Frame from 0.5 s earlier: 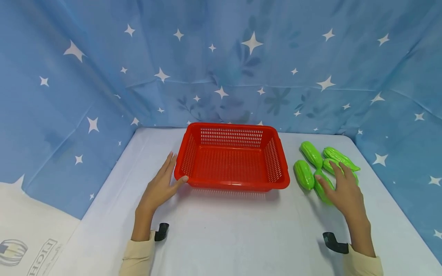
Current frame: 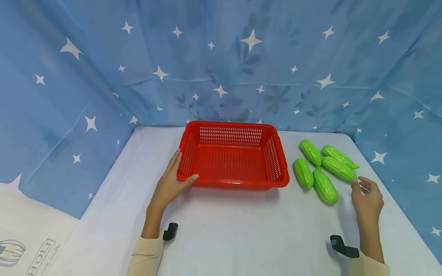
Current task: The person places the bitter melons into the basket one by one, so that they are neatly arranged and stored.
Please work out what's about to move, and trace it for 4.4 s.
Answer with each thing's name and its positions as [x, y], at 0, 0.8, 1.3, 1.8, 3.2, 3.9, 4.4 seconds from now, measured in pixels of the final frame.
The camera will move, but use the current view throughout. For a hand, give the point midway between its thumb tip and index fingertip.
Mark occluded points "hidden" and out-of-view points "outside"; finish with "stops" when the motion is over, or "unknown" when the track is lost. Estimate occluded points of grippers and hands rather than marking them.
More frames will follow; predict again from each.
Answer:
green plastic bitter melon: [340, 169] [340, 169] [340, 169] [340, 170] [335, 152] [315, 142] [280, 132]
right hand: [365, 178] [358, 175] [354, 173] [355, 176] [345, 156] [323, 147] [287, 136]

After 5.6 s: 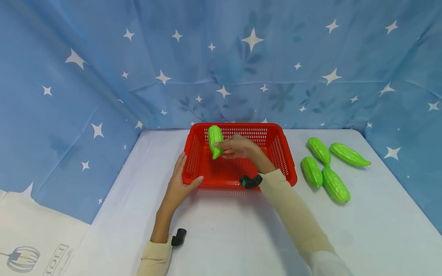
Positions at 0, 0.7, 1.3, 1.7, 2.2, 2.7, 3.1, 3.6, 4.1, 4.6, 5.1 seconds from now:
green plastic bitter melon: [215, 141] [214, 146] [209, 152] [207, 153] stops
right hand: [219, 147] [217, 148] [213, 154] [211, 156] [210, 154] [210, 152] [210, 152] [213, 152] [221, 150] [245, 135] [294, 133]

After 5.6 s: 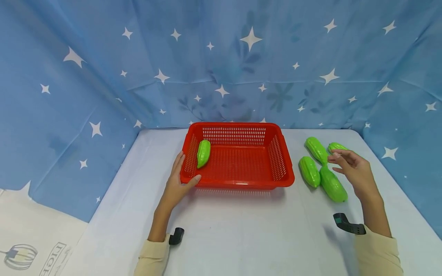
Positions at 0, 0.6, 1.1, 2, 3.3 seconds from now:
green plastic bitter melon: [334, 185] [334, 185] [334, 185] [334, 186] [350, 178]
right hand: [336, 154] [366, 176] [344, 183] [342, 187] [358, 178]

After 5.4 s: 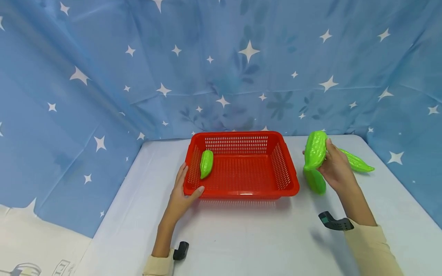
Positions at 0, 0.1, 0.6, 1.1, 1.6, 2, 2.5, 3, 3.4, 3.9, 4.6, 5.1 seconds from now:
green plastic bitter melon: hidden [306, 148] [289, 146] [272, 142] [252, 139] [239, 143] [230, 147] [225, 157] [223, 160] [220, 162] stops

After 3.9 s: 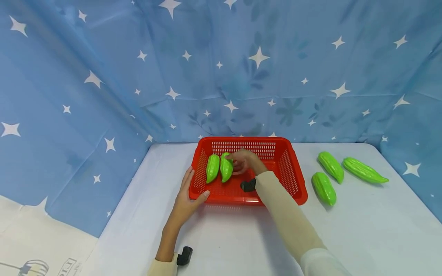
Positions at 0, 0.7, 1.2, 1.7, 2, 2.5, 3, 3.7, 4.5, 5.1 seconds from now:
right hand: [231, 159] [230, 159] [231, 160] [233, 159] [235, 157] [243, 148] [272, 136] [353, 169] [336, 187] [322, 187]

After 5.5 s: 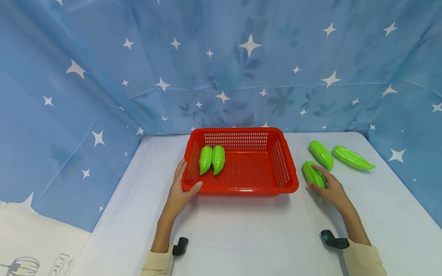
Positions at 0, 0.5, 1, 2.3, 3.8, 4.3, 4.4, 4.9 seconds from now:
green plastic bitter melon: [314, 176] [316, 176] [321, 174] [326, 173] [323, 158] [308, 143] [303, 140] [280, 132]
right hand: [314, 174] [318, 173] [327, 173] [327, 169] [331, 150] [315, 138] [311, 136] [286, 126]

